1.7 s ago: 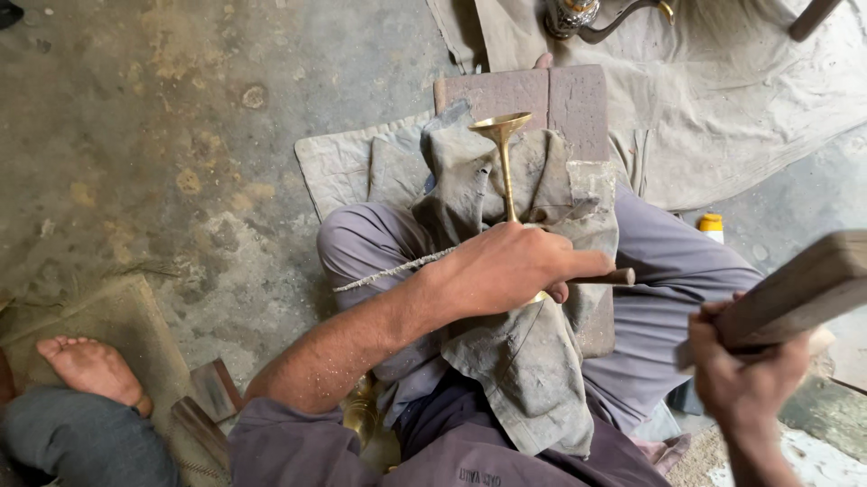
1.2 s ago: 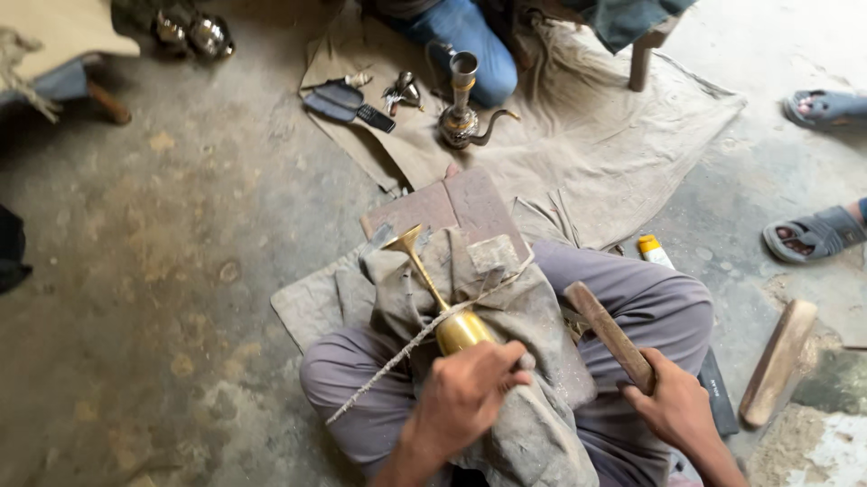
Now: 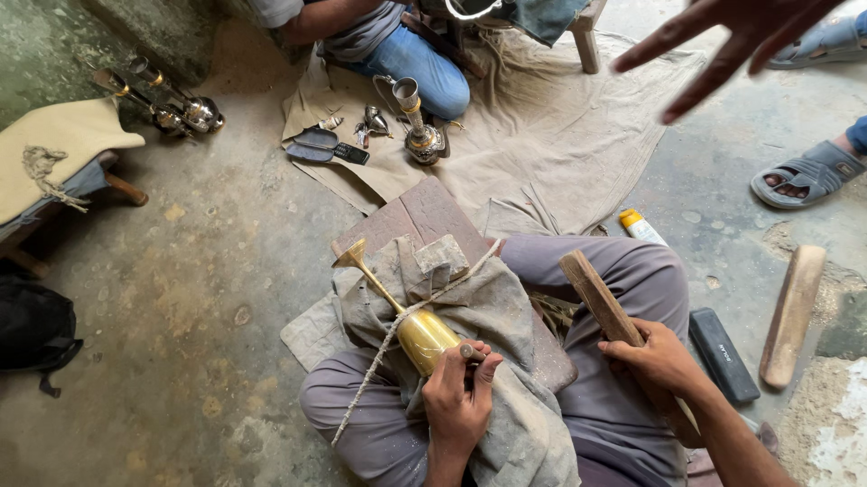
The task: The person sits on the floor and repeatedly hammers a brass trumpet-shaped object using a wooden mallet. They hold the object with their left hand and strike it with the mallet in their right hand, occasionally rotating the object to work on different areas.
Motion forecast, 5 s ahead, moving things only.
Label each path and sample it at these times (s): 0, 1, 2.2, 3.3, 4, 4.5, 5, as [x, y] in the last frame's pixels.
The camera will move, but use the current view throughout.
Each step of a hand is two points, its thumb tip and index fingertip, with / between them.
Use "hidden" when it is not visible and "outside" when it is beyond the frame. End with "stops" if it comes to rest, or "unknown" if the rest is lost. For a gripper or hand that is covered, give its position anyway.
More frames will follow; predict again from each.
wooden mallet stick: [626, 344] [597, 353] [544, 318] [539, 305] [538, 314] [544, 340] [550, 346]
metal engraving chisel: [470, 353] [358, 394] hidden hidden [373, 340] [358, 373] [344, 404]
long-stemmed brass goblet: [406, 318] [425, 294] stops
partly hidden brass cup: [279, 408] [279, 408] [279, 408] [279, 408] [279, 408] [279, 408] [343, 416]
left hand: [497, 357]/[483, 351] [374, 399]/[379, 391] [416, 312]/[409, 302] [373, 316]/[378, 321] [389, 344]/[396, 343] [417, 315]/[423, 312] [345, 392]/[332, 404]
right hand: [597, 345]/[602, 339] [556, 342]/[559, 340] [525, 315]/[528, 298] [497, 312]/[524, 297] [507, 298]/[508, 298] [521, 319]/[519, 318] [529, 324]/[525, 324]

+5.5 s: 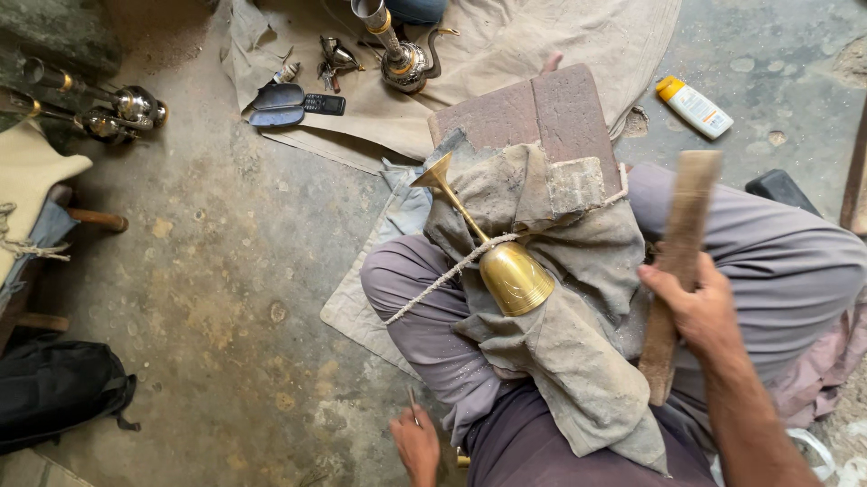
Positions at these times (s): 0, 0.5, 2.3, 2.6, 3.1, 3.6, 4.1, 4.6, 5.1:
wooden mallet stick: [677, 275] [797, 284] [718, 203] [789, 170] [655, 106] [579, 157] [576, 216] [540, 278] [519, 293]
metal engraving chisel: [413, 405] [485, 264] [348, 386] [452, 282] [485, 247] [482, 250] hidden hidden hidden
long-stemmed brass goblet: [490, 246] [494, 247] [543, 218] [534, 228] [536, 220] [551, 230] [568, 265] [539, 227] [533, 227]
left hand: [420, 392]/[419, 394] [515, 274]/[501, 251] [364, 378]/[366, 377] [475, 283]/[457, 271] [508, 267]/[487, 241] [505, 266]/[486, 239] [488, 282]/[479, 268] [519, 298]/[487, 289] [522, 291]/[507, 279]
right hand: [645, 269]/[656, 262] [739, 316]/[775, 302] [686, 205]/[715, 186] [743, 232]/[767, 213] [696, 162]/[695, 110] [655, 158]/[617, 117] [673, 188]/[617, 159] [623, 249]/[575, 206] [604, 267]/[572, 227]

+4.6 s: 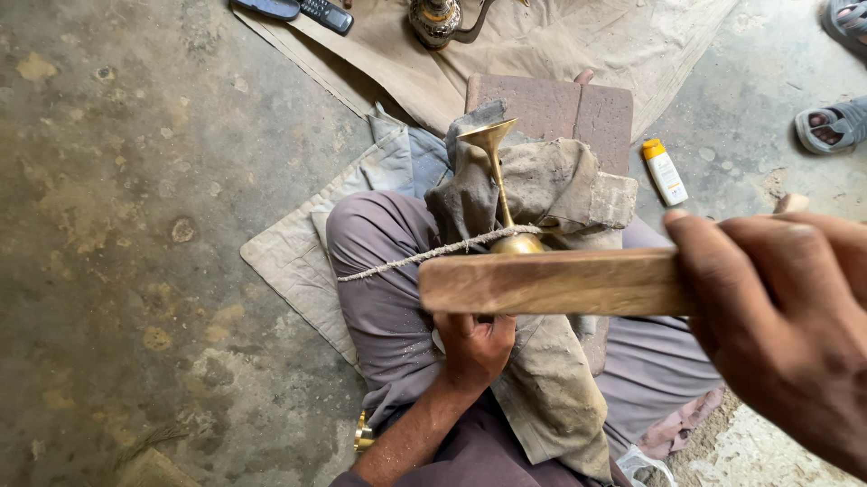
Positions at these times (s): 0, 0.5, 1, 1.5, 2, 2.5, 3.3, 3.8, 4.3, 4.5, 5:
wooden mallet stick: [596, 281] [575, 291] [598, 265] [697, 254] [759, 266] [720, 252] [795, 217] [738, 212] [640, 208] [746, 216] [735, 312]
metal engraving chisel: hidden hidden hidden [588, 241] [597, 262] [524, 268] [597, 253] [484, 260] [509, 266] [547, 254] [566, 289]
long-stemmed brass goblet: [512, 233] [506, 230] [496, 226] [491, 230] [491, 230] [492, 238] [498, 231] [515, 240] [533, 275] [523, 236] [527, 243]
left hand: [518, 295]/[492, 276] [523, 289]/[512, 273] [529, 292]/[511, 266] [563, 270]/[578, 241] [561, 278]/[588, 262] [555, 281]/[530, 257] [582, 286]/[592, 244] [516, 275]/[499, 249] [533, 286]/[515, 256] [550, 286]/[549, 242] [540, 297]/[569, 269]
right hand: [693, 278]/[681, 220] [680, 290]/[671, 240] [737, 257]/[713, 219] [743, 288]/[746, 251] [705, 315]/[718, 297] [761, 272]/[780, 245] [759, 295]/[766, 276] [773, 255]/[784, 213] [740, 223]/[715, 177] [768, 255]/[766, 218] [768, 314]/[772, 288]

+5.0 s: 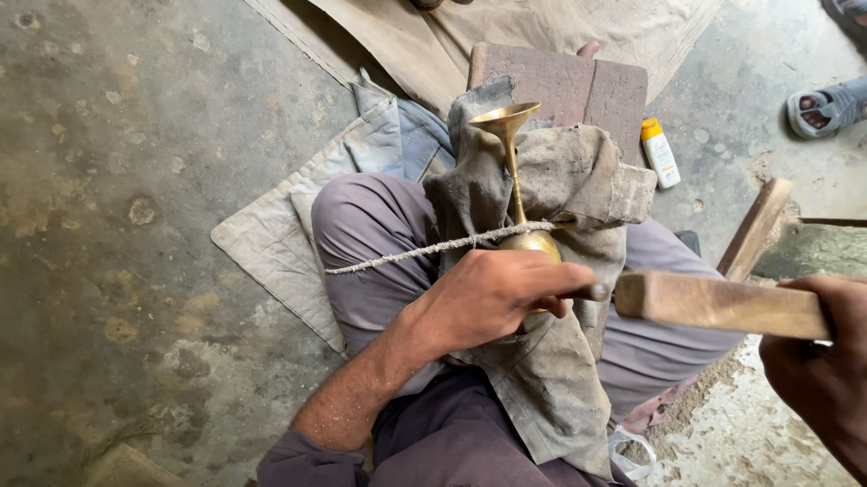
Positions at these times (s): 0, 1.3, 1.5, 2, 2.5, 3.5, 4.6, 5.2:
wooden mallet stick: [738, 307] [626, 264] [744, 252] [815, 217] [792, 315] [681, 255] [763, 334] [703, 343]
metal engraving chisel: [583, 291] [501, 239] [489, 232] [572, 248] [601, 297] [523, 267] [598, 304] [549, 320]
left hand: [553, 297]/[588, 270] [511, 275]/[499, 260] [520, 254]/[501, 225] [571, 275]/[587, 227] [553, 302]/[609, 283] [525, 280]/[533, 244] [552, 300]/[602, 293] [528, 301]/[553, 297]
right hand: [771, 310]/[778, 285] [749, 267]/[730, 222] [759, 290]/[765, 249] [738, 287]/[763, 264] [715, 309]/[736, 307] [764, 277]/[759, 232] [731, 324]/[756, 315] [729, 346]/[760, 334]

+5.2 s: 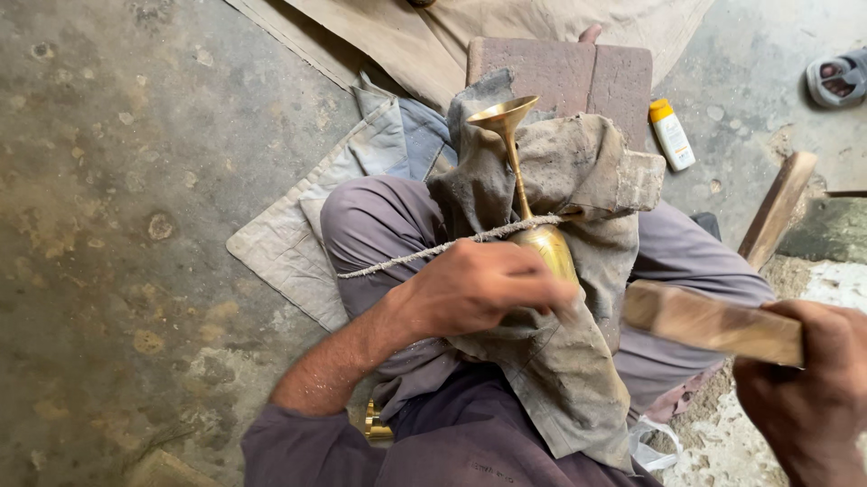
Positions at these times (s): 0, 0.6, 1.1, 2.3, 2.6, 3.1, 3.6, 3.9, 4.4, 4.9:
wooden mallet stick: [725, 326] [549, 221] [560, 222] [734, 203] [760, 200] [641, 219] [563, 236] [663, 195] [677, 197] [668, 260]
metal engraving chisel: [561, 310] [466, 271] hidden [572, 264] [535, 260] [526, 273] [516, 270] [510, 269] [546, 267] [536, 273]
long-stemmed brass goblet: [530, 221] [536, 253] [512, 137] [528, 220] [528, 220] [525, 204] [520, 209] [536, 228] [540, 234] [517, 205]
left hand: [539, 292]/[563, 287] [492, 272]/[473, 261] [508, 283]/[490, 267] [561, 285]/[576, 249] [549, 281]/[543, 249] [530, 280]/[532, 253] [504, 281]/[490, 265] [537, 284]/[519, 247] [571, 286]/[560, 261] [558, 290]/[550, 266]
right hand: [753, 328]/[786, 314] [671, 231]/[656, 177] [510, 219]/[533, 191] [762, 259]/[770, 218] [761, 256]/[771, 214] [714, 216]/[715, 168] [667, 219]/[674, 196] [696, 277]/[747, 237] [711, 294]/[725, 260] [719, 272]/[723, 233]

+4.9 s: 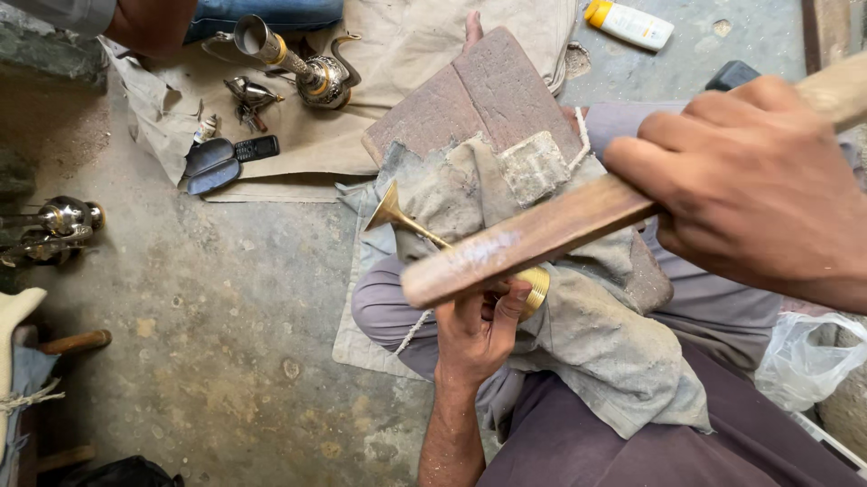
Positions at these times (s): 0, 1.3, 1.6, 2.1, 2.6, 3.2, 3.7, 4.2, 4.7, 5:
wooden mallet stick: [596, 210] [603, 156] [604, 69] [590, 109] [579, 84] [579, 106] [581, 176] [578, 184] [581, 108] [645, 93]
metal engraving chisel: [496, 287] [499, 258] [493, 253] [491, 257] [489, 260] [491, 262] [493, 262] [491, 269] stops
long-stemmed brass goblet: [444, 245] [465, 257] [460, 253] [459, 255] [457, 258] [459, 260] stops
left hand: [524, 289]/[506, 273] [527, 258]/[501, 245] [525, 255]/[498, 248] [522, 259]/[493, 249] [521, 260]/[492, 248] [522, 265]/[496, 257] [523, 266]/[498, 260] [522, 269]/[500, 262] stops
right hand: [653, 191]/[630, 154] [677, 192]/[649, 123] [664, 159]/[642, 80] [664, 142]/[625, 86] [655, 161]/[629, 114] [656, 158]/[630, 114] [664, 163]/[634, 120] [660, 164]/[628, 121] [649, 154]/[621, 115] [646, 157]/[622, 126]

